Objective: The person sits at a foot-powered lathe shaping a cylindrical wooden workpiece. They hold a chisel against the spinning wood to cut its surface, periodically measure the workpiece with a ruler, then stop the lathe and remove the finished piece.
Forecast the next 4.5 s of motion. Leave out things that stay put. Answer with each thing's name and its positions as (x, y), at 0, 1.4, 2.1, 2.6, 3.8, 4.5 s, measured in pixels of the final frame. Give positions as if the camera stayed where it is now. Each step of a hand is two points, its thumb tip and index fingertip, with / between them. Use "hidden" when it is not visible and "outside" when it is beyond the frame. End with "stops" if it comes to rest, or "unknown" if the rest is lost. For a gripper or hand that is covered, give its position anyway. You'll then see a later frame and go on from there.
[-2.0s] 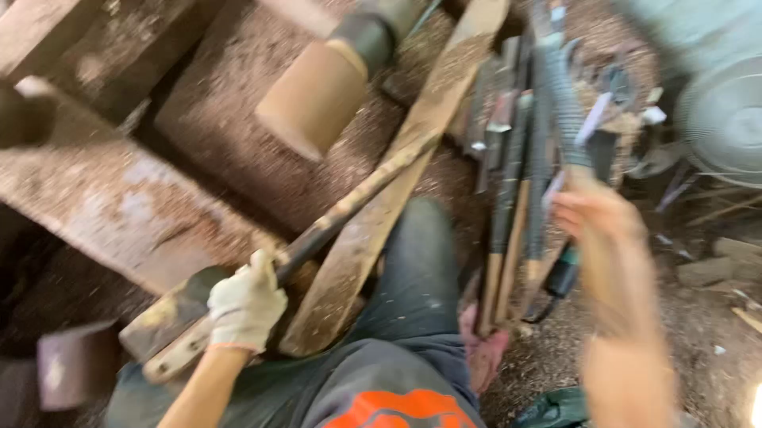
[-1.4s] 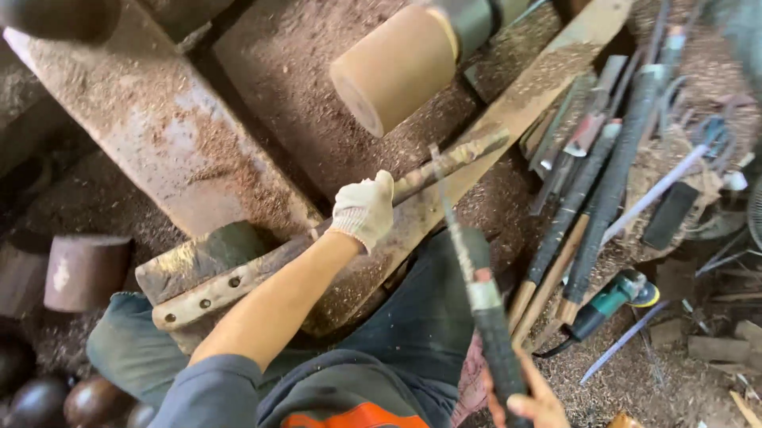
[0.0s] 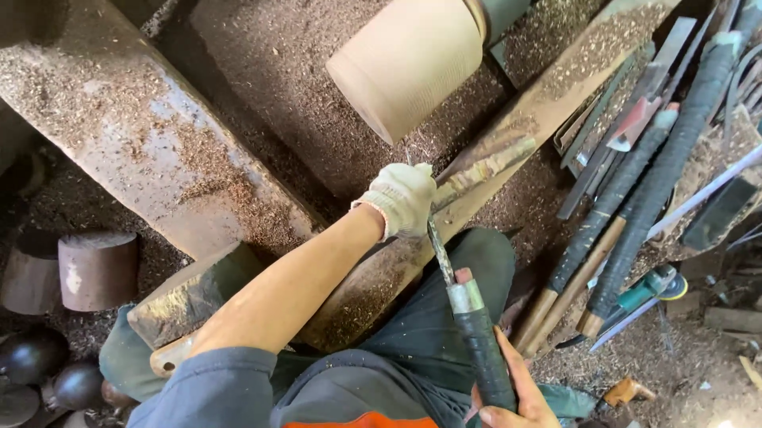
left hand: (415, 218)/(415, 190) (416, 223)/(411, 196) (410, 221)/(403, 203) stops
right hand: (488, 417)/(498, 339) (470, 413)/(481, 326) (489, 408)/(491, 317) (499, 401)/(498, 315) (468, 404)/(484, 321) (498, 392)/(499, 307)

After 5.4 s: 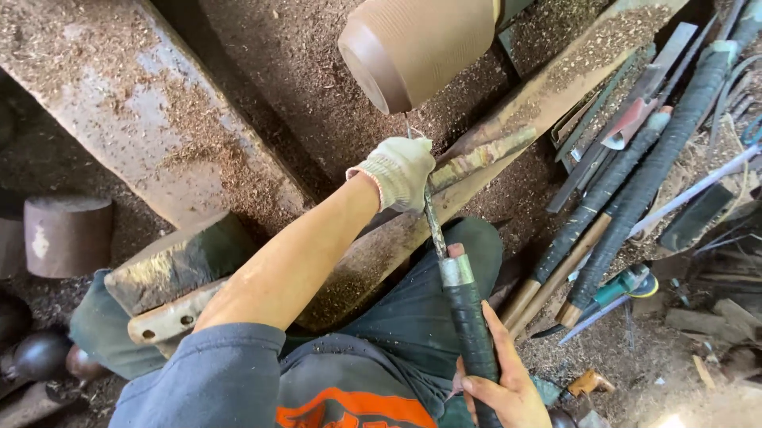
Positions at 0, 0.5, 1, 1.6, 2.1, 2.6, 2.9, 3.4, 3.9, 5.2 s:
chisel with black taped handle: (457, 273) (456, 277) (457, 278) (459, 272) (464, 267) (471, 260) (469, 262) (457, 277) (460, 275) (480, 291)
left hand: (413, 201)/(412, 181) (410, 204)/(406, 183) (413, 203)/(407, 179) (410, 197)/(409, 177) (408, 201)/(406, 178) (408, 203)/(402, 178) (408, 207)/(400, 175) (413, 210)/(410, 183) (409, 212)/(408, 182) (440, 165)/(425, 156)
right hand: (464, 380)/(482, 300) (463, 385)/(482, 304) (465, 388)/(483, 308) (471, 381)/(487, 302) (484, 375)/(493, 294) (502, 367)/(502, 286) (500, 372)/(501, 291) (465, 391)/(484, 309) (475, 386)/(488, 306) (502, 386)/(508, 322)

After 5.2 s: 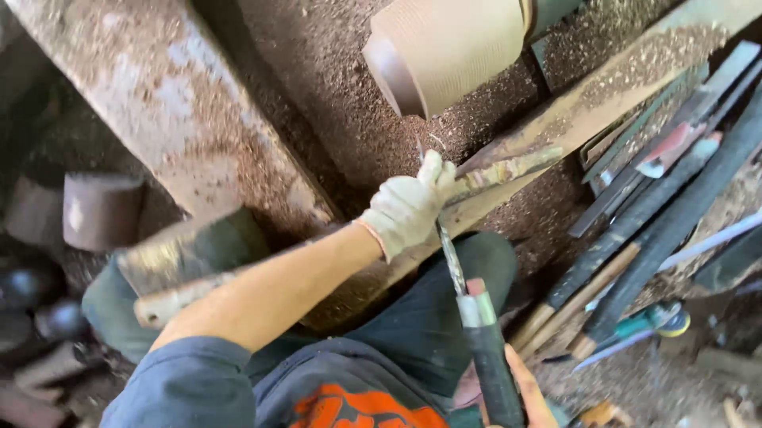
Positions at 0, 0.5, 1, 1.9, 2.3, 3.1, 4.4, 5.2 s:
chisel with black taped handle: (476, 311) (455, 307) (460, 303) (474, 296) (478, 291) (460, 302) (480, 291) (478, 294)
left hand: (450, 180)/(437, 168) (434, 200)/(438, 170) (430, 217)/(439, 183) (432, 214)/(430, 194) (429, 216)/(426, 197) (429, 219)/(432, 196) stops
right hand: (488, 411)/(503, 347) outside/(477, 345) (448, 422)/(480, 342) (479, 408)/(498, 328) (489, 407)/(502, 323) (453, 423)/(481, 342) (491, 407)/(507, 325) (482, 413)/(499, 328)

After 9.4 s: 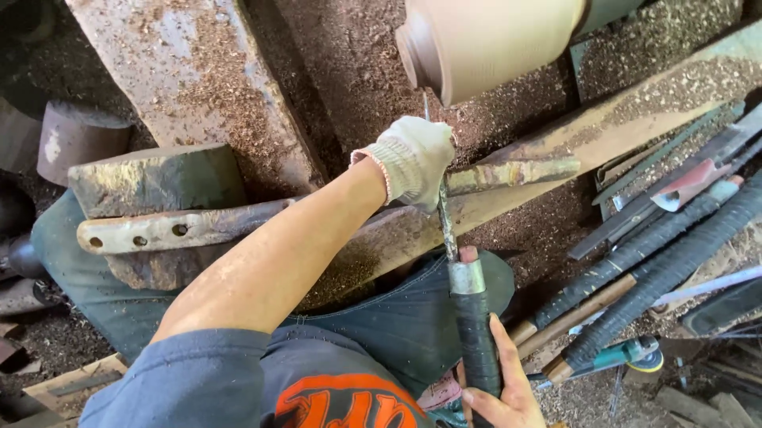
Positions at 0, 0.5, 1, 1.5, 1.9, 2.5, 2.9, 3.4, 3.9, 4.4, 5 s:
chisel with black taped handle: (467, 278) (473, 272) (459, 299) (449, 301) (449, 296) (452, 291) (461, 286) (451, 288) (459, 280) (465, 277) (452, 289)
left hand: (423, 195)/(419, 167) (422, 201)/(418, 167) (456, 156)/(447, 136) (433, 187)/(444, 166) (437, 185)/(447, 157) (435, 179)/(444, 156) (432, 185)/(439, 172) (424, 187)/(436, 167) (427, 184)/(438, 165) (425, 188)/(431, 161) (427, 192)/(431, 174)
right hand: (466, 395)/(492, 315) (477, 387)/(501, 307) outside/(481, 349) outside/(470, 349) (424, 422)/(467, 341) (431, 407)/(474, 334) (443, 412)/(482, 334) (431, 411)/(471, 333) (448, 402)/(483, 325) (464, 398)/(493, 315) (433, 414)/(472, 332)

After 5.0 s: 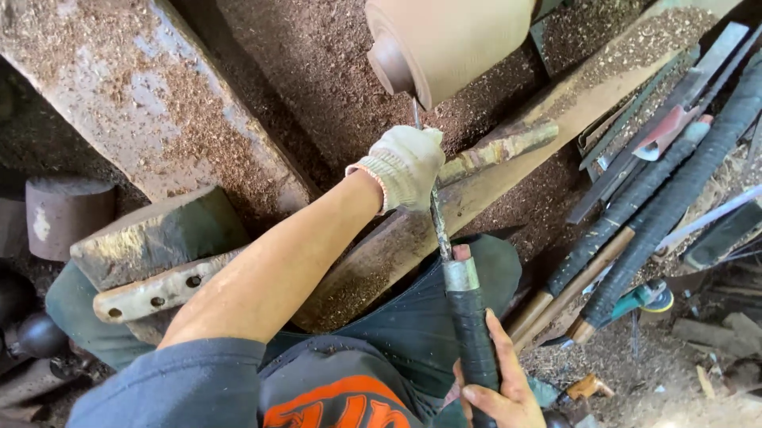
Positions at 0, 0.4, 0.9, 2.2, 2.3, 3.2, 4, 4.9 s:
chisel with black taped handle: (461, 276) (459, 276) (469, 270) (463, 273) (465, 271) (474, 263) (456, 277) (469, 265)
right hand: (466, 397)/(488, 313) (461, 394)/(485, 312) (483, 385)/(501, 306) (471, 392)/(494, 310) (477, 392)/(497, 307) (498, 380)/(507, 294) (459, 398)/(484, 312) (485, 381)/(501, 301)

